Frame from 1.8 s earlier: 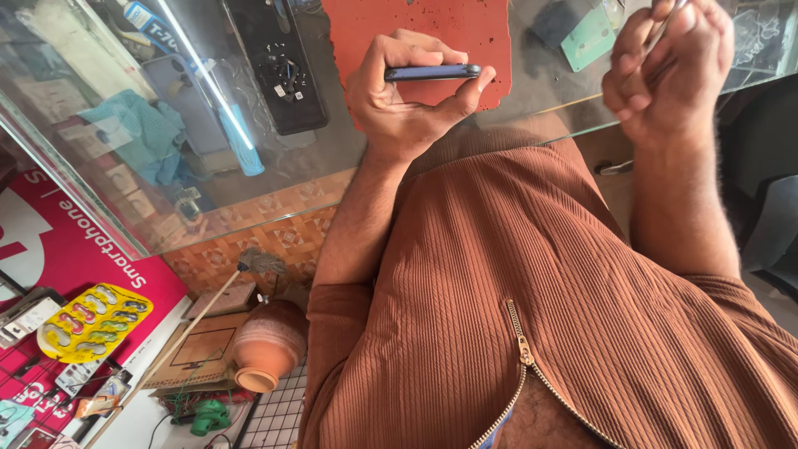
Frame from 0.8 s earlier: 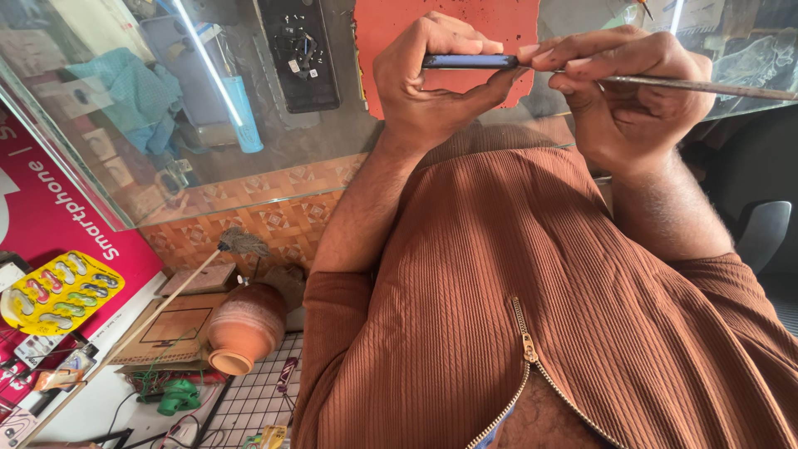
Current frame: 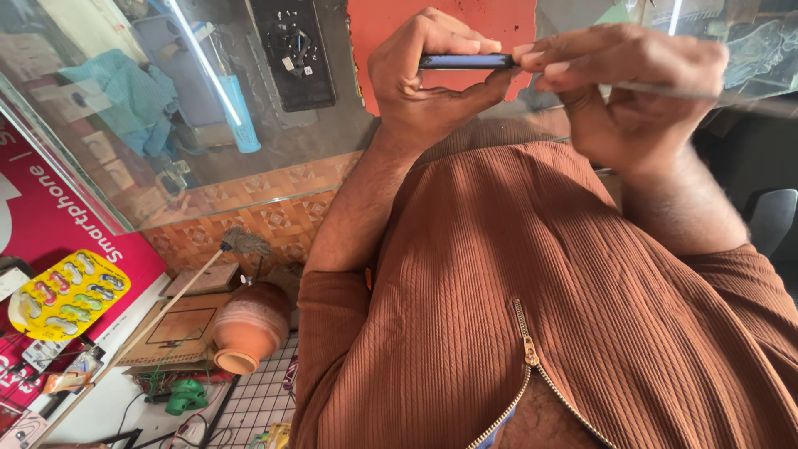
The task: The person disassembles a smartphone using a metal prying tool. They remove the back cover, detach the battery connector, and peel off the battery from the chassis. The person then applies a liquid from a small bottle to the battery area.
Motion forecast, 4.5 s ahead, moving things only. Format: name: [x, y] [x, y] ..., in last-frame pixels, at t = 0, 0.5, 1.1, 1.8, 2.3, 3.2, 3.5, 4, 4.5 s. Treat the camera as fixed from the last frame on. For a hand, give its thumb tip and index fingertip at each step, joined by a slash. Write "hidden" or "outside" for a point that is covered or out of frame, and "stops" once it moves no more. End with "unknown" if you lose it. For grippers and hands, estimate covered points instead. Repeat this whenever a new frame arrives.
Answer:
smartphone body: [465, 61] [465, 51] [473, 74] [485, 62] [485, 57] [488, 51] [488, 49] [492, 61] [496, 68]
metal prying tool: [667, 92] [582, 180] [680, 126] [627, 164] [560, 170] [567, 186] [611, 183] [587, 188] [590, 195]
blue-edged phone back housing with silver panel: [465, 60] [465, 50] [473, 72] [485, 61] [485, 56] [488, 50] [488, 48] [492, 59] [496, 67]
left hand: [514, 69]/[469, 48] [515, 58]/[467, 41] [518, 78]/[477, 60] [535, 81]/[503, 46] [523, 71]/[498, 42] [535, 60]/[500, 40] [539, 69]/[497, 38] [541, 91]/[507, 44] [542, 102]/[511, 51]
right hand: [538, 64]/[561, 76] [507, 85]/[526, 89] [536, 82]/[569, 83] [516, 99]/[538, 93] [527, 78]/[523, 74] [526, 88]/[533, 91] [554, 52]/[546, 32] [524, 92]/[534, 89] [519, 97]/[537, 103]

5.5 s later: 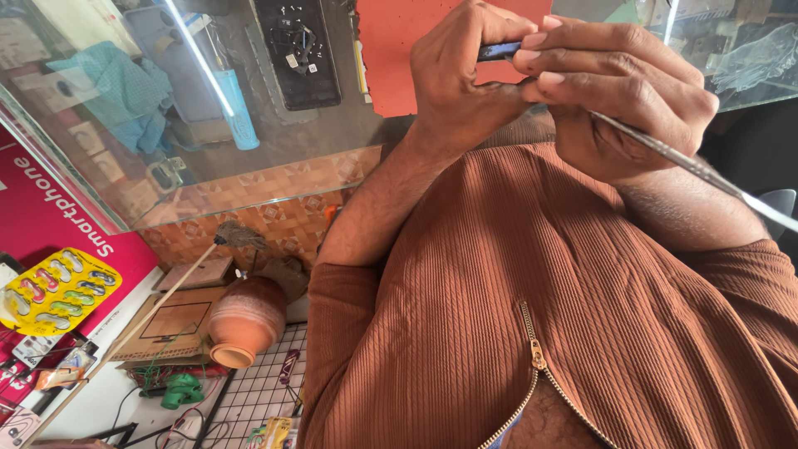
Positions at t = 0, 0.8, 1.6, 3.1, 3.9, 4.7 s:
smartphone body: [501, 51] [497, 49] [502, 35] [410, 43] [473, 41] [490, 26]
metal prying tool: [667, 152] [663, 105] [554, 182] hidden [745, 11] [745, 11]
blue-edged phone back housing with silver panel: [501, 50] [497, 48] [502, 34] [413, 43] [475, 38] [491, 24]
left hand: [567, 80]/[515, 35] [567, 67]/[513, 31] [542, 46]/[522, 16] [345, 28]/outside outside [467, 14]/outside
right hand: [517, 72]/[547, 74] [535, 50]/[560, 63] [505, 74]/[518, 76] [747, 10]/[748, 2] [477, 114]/[492, 28] [537, 54]/[521, 4]

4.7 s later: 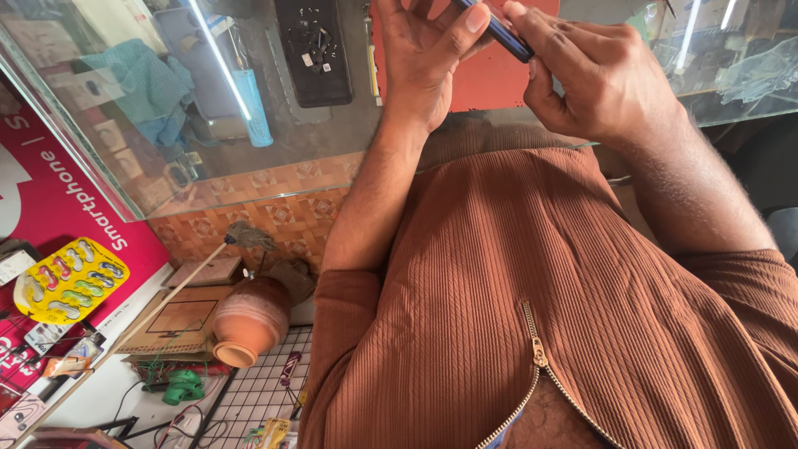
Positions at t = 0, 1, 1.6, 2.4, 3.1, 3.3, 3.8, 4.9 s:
smartphone body: [495, 27] [491, 22] [486, 13] [476, 14] [454, 8] [456, 8] [473, 9] [480, 16]
blue-edged phone back housing with silver panel: [496, 26] [492, 21] [487, 11] [479, 10] outside [463, 0] [483, 2] [484, 11]
left hand: [473, 17]/outside [487, 31]/outside [495, 32]/outside [491, 31]/outside [496, 47]/outside [497, 43]/outside [496, 34]/outside [439, 1]/outside
right hand: [540, 54]/[524, 5] [541, 61]/[516, 10] [527, 33]/[507, 5] [522, 35]/[507, 2] [534, 35]/outside [529, 33]/outside [533, 37]/[520, 3] [549, 35]/[526, 7]

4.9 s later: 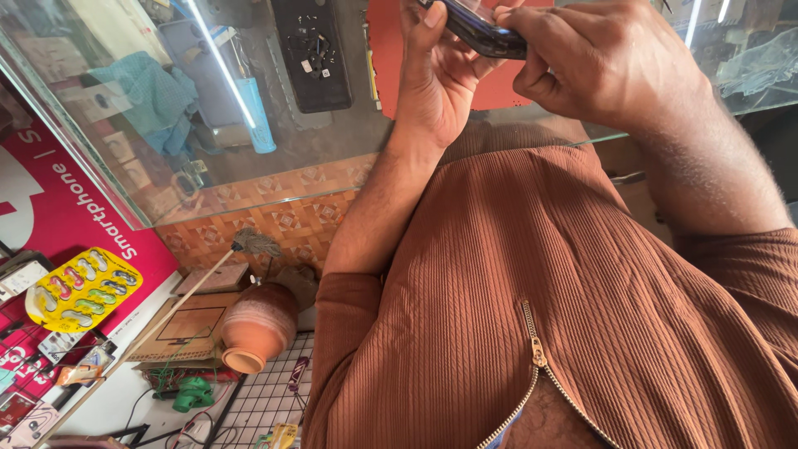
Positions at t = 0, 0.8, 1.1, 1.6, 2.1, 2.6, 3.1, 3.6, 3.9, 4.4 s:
smartphone body: [474, 25] [459, 41] [457, 49] [459, 47] [449, 65] [432, 28] [419, 13] [445, 12] [477, 17] [477, 17]
metal prying tool: [723, 10] [723, 10] [723, 10] [723, 10] [723, 10] [723, 10] [721, 17] [719, 23] [719, 25] [602, 78]
blue-edged phone back housing with silver panel: [478, 20] [465, 34] [462, 42] [466, 40] [450, 62] [432, 26] [419, 12] [446, 10] [483, 13] [483, 13]
left hand: [433, 11]/outside [446, 50]/outside [447, 73]/outside [449, 69]/outside [419, 96]/[439, 8] [369, 10]/outside [440, 34]/[428, 10] [443, 57]/[452, 50] [434, 85]/[459, 68] [503, 71]/[501, 24]
right hand: [543, 43]/[519, 16] [510, 87]/[521, 65] [504, 113]/[530, 89] [502, 104]/[535, 81] [541, 101]/[558, 89] [516, 55]/[522, 49] unknown

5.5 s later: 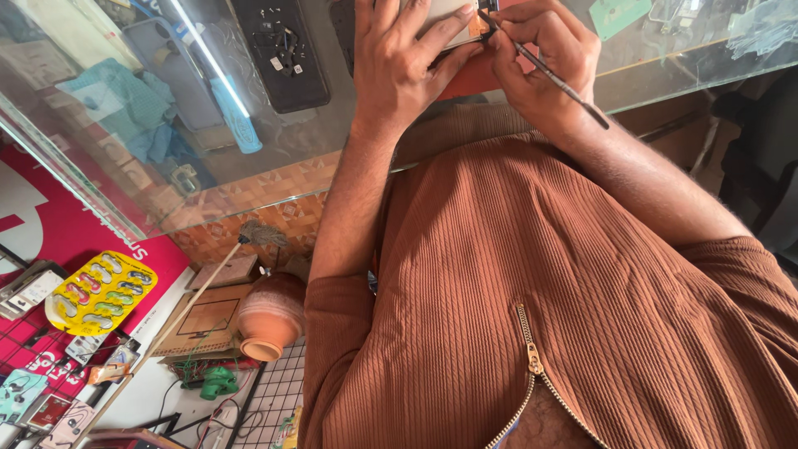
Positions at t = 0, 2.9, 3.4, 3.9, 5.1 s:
smartphone body: [441, 19] [411, 36] [417, 62] [422, 67] [425, 58]
metal prying tool: [544, 69] outside stops
blue-edged phone back housing with silver panel: [441, 16] [407, 33] [422, 59] [426, 64] [415, 43]
left hand: [477, 45]/[464, 7] [411, 97]/[355, 24] [440, 85]/outside [438, 96]/outside [439, 94]/outside

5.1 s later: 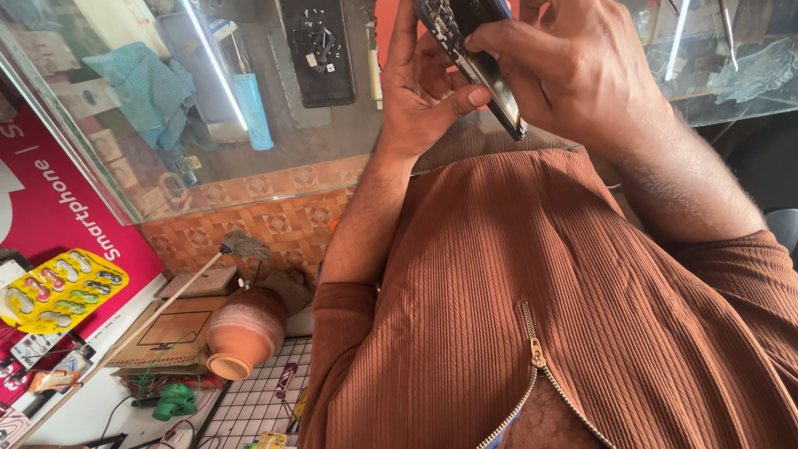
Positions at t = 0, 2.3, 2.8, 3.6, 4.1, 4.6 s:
smartphone body: [471, 62] [302, 185] [322, 173] [450, 92] [479, 90] [478, 86]
blue-edged phone back housing with silver panel: [493, 25] hidden hidden [261, 73] stops
left hand: [482, 95]/outside [298, 225]/[225, 150] [319, 209]/[252, 130] [373, 72]/[451, 22] [451, 66]/[481, 52] [439, 52]/[472, 38]

